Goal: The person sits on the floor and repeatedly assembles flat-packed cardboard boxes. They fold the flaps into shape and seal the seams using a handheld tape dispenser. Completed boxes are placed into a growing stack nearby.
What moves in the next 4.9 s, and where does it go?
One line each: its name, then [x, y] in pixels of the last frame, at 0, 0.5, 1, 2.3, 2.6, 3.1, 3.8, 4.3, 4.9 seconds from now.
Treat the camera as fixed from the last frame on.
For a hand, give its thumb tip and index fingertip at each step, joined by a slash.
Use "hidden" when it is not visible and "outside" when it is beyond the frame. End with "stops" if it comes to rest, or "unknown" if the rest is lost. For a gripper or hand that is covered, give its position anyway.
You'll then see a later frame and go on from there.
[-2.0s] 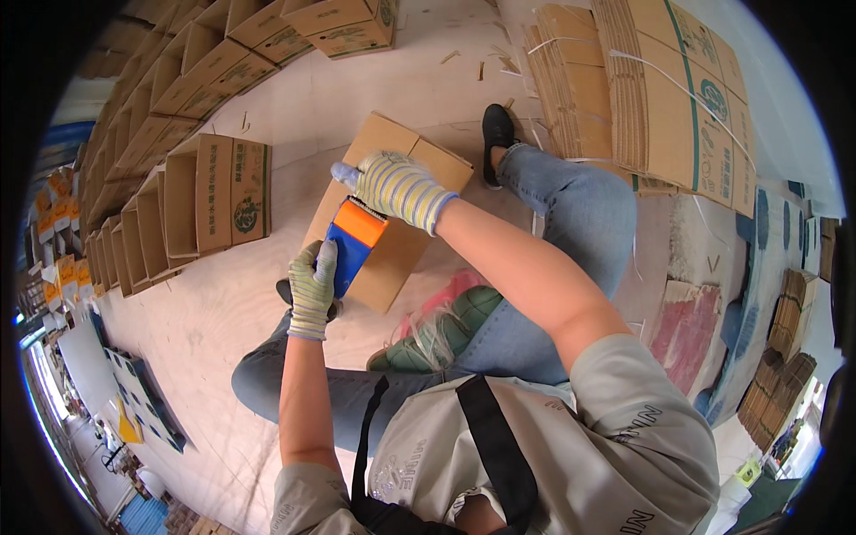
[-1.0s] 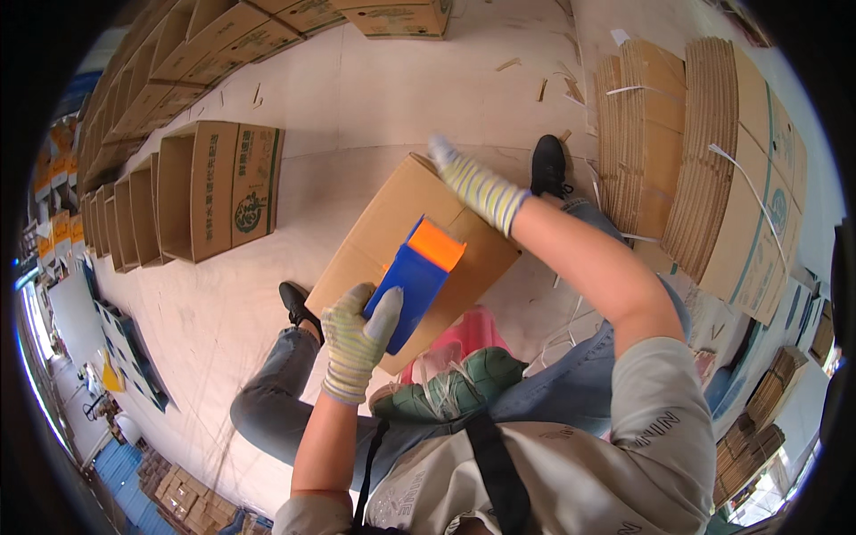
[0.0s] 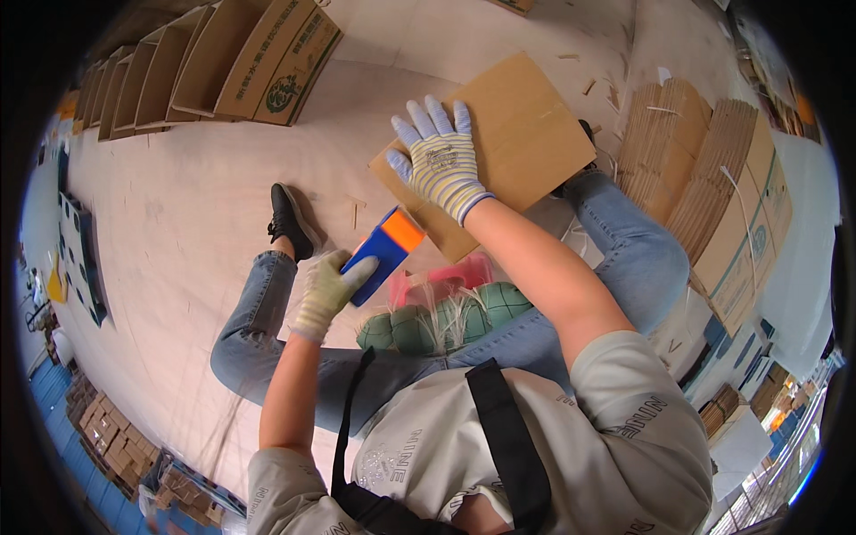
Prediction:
blue and orange tape dispenser: [383, 251] [373, 202] [365, 155] [389, 179] [254, 183] [250, 176] [244, 167] [299, 200] [428, 265]
brown cardboard box with green print: [484, 154] [485, 144] [485, 134] [463, 115] [463, 115] [420, 129] [351, 144] [290, 51] [290, 51]
left hand: [367, 263]/[352, 265] [415, 201]/[399, 186] [364, 158]/[334, 163] [362, 188]/[332, 187] [254, 179]/[226, 196] [371, 145]/[361, 150] [224, 183]/[239, 173] [269, 225]/[282, 210] [384, 302]/[398, 248]
right hand: [397, 151]/[402, 117] [390, 149]/[397, 112] [533, 114]/[552, 112] [442, 91]/[442, 127] [597, 84]/[603, 101] [479, 95]/[489, 102] [409, 123]/[413, 130] [565, 75]/[572, 68] [669, 239]/[696, 245]

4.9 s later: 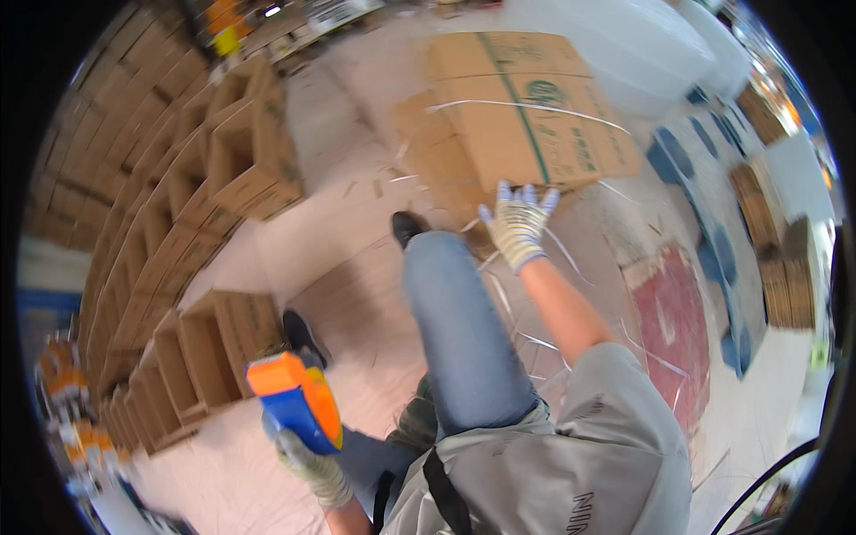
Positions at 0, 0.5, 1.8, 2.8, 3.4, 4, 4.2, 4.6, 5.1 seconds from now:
blue and orange tape dispenser: [297, 401] [305, 397] [277, 371] [252, 386] [255, 364] [227, 323] [259, 338] [253, 338] [252, 302]
brown cardboard box with green print: [535, 110] [542, 116] [294, 278] [318, 311] [305, 311] [327, 324] [329, 320] [325, 325] [317, 321]
left hand: [277, 428]/[283, 403] [296, 412]/[317, 421] [325, 359]/[304, 349] [274, 363]/[278, 376] [267, 347]/[265, 345] [267, 335]/[258, 331] [301, 356]/[288, 346] [289, 355]/[283, 348] [275, 319]/[276, 309]
right hand: [489, 208]/[512, 181] [513, 182]/[515, 146] [304, 255]/[306, 237] [332, 238]/[322, 217] [311, 346]/[305, 298] [321, 355]/[324, 312] [311, 343]/[319, 324] [295, 294]/[293, 265] [306, 274]/[317, 251]

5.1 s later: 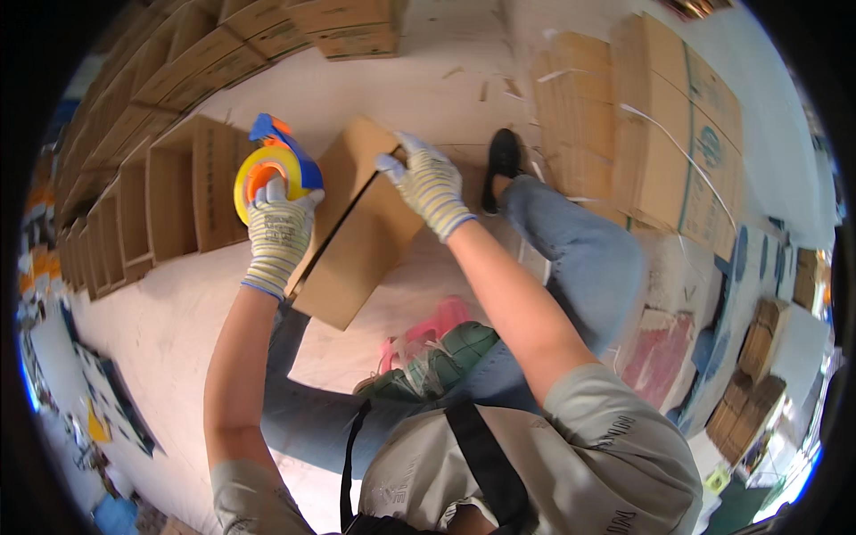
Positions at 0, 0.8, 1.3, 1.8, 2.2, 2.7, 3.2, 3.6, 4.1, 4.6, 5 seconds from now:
blue and orange tape dispenser: [277, 171] [308, 165] [312, 244] [280, 263] [311, 247] [312, 256] [340, 226] [350, 224] [287, 332] [272, 382] [277, 376]
brown cardboard box with green print: [354, 221] [365, 232] [350, 223] [347, 221] [349, 223] [357, 225] [357, 225] [356, 222] [302, 248] [312, 260] [342, 241]
left hand: [302, 203]/[308, 190] [313, 220]/[333, 183] [318, 267]/[300, 260] [230, 251]/[260, 245] [278, 236]/[287, 239] [288, 253]/[292, 266] [318, 225]/[317, 244] [321, 232]/[319, 251] [275, 334]/[275, 342] [269, 373]/[264, 389] [305, 285]/[301, 293]
right hand: [375, 163]/[396, 137] [386, 154]/[388, 150] [390, 146]/[393, 137] [387, 145]/[391, 136] [390, 144]/[396, 137] [305, 183]/[333, 204] [420, 99]/[432, 101] [404, 149]/[410, 156] [342, 148]/[353, 118] [290, 221]/[286, 193] [313, 213]/[316, 170]

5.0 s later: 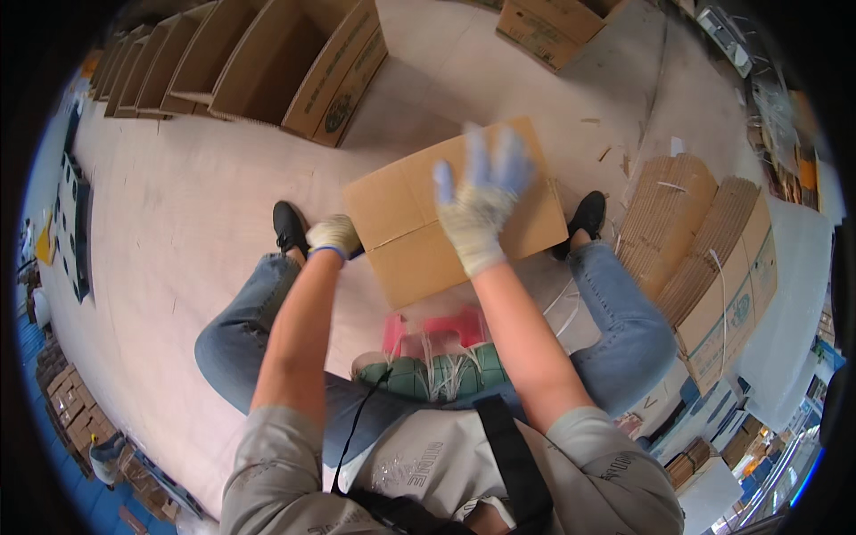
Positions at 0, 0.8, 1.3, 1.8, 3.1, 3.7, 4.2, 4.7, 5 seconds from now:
blue and orange tape dispenser: [294, 303] [360, 307] [282, 255] [343, 211] [363, 202] [440, 254] [458, 266] [482, 136] [443, 211]
brown cardboard box with green print: [455, 211] [470, 188] [470, 188] [448, 200] [403, 74] stops
brown cardboard box with green print: [733, 294] [733, 294] [733, 294] [733, 294] [733, 294] [731, 296] [750, 308] [582, 155] [583, 212]
left hand: [359, 219]/[346, 223] [333, 332]/[323, 292] [287, 245]/[259, 255] [389, 188]/[376, 192] [338, 200]/[342, 228] [418, 248]/[416, 255] [471, 249]/[474, 233] [519, 192]/[514, 168] [467, 275]/[470, 248]
right hand: [454, 169]/[492, 137] [423, 210]/[414, 240] [602, 154]/[611, 162] [507, 170]/[507, 185] [566, 158]/[568, 152] [659, 301]/[689, 300] [736, 278]/[756, 265] [454, 389]/[449, 362] [415, 390]/[408, 364]

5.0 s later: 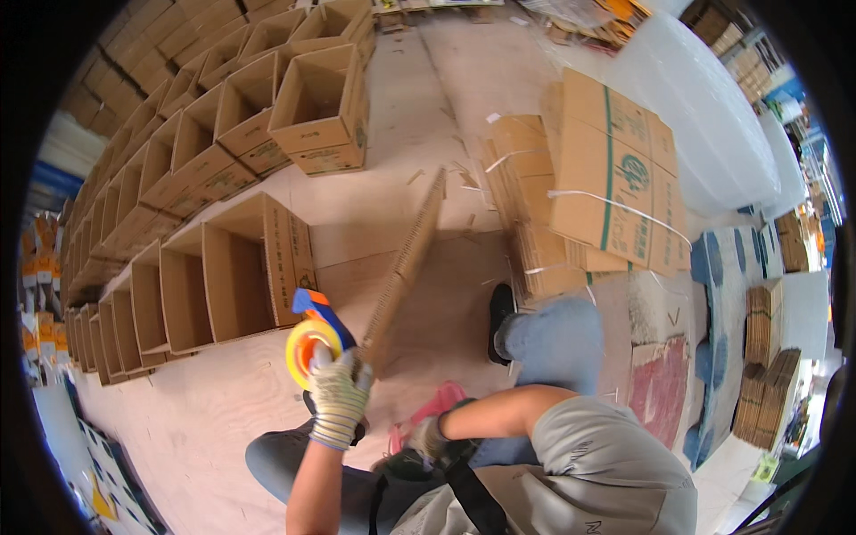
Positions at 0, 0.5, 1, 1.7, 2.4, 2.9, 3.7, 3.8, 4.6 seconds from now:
blue and orange tape dispenser: [318, 341] [372, 398] [382, 429] [318, 407] [254, 366] [334, 353] [374, 258] [373, 260] [362, 268]
brown cardboard box with green print: [404, 267] [464, 331] [460, 361] [389, 349] [406, 349] [421, 373] stops
left hand: [364, 368]/[353, 351] [426, 422]/[413, 404] [424, 437]/[404, 430] [366, 379]/[350, 392] [346, 354]/[319, 342] [381, 376]/[374, 363] [433, 281]/[407, 271] [434, 282]/[407, 272] [417, 282]/[399, 281]
right hand: [431, 469]/[418, 453] [471, 309]/[475, 296] [502, 265]/[500, 257] [429, 306]/[426, 280] [402, 391]/[418, 361] [435, 402]/[446, 384] [433, 314]/[451, 292] [434, 317]/[452, 294] [420, 334]/[438, 289]

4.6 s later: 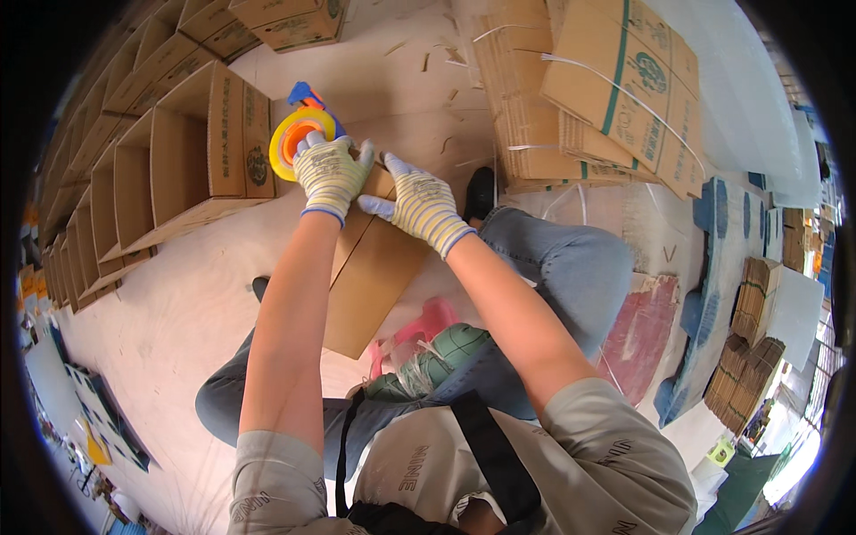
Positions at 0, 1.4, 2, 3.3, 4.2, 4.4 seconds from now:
blue and orange tape dispenser: [304, 131] [314, 290] [331, 297] [359, 253] [293, 393] [305, 352]
brown cardboard box with green print: [372, 261] [362, 248] [336, 274] [361, 261] [345, 273] [355, 258]
left hand: [367, 146]/[347, 147] [283, 283]/[296, 287] [314, 299]/[306, 306] [348, 255]/[331, 284] [289, 385]/[283, 396] [324, 319]/[320, 322]
right hand: [362, 203]/[392, 154] [379, 172]/[379, 153] [327, 218]/[359, 232] [369, 146]/[381, 155] [289, 267]/[278, 240] [288, 268]/[277, 238]

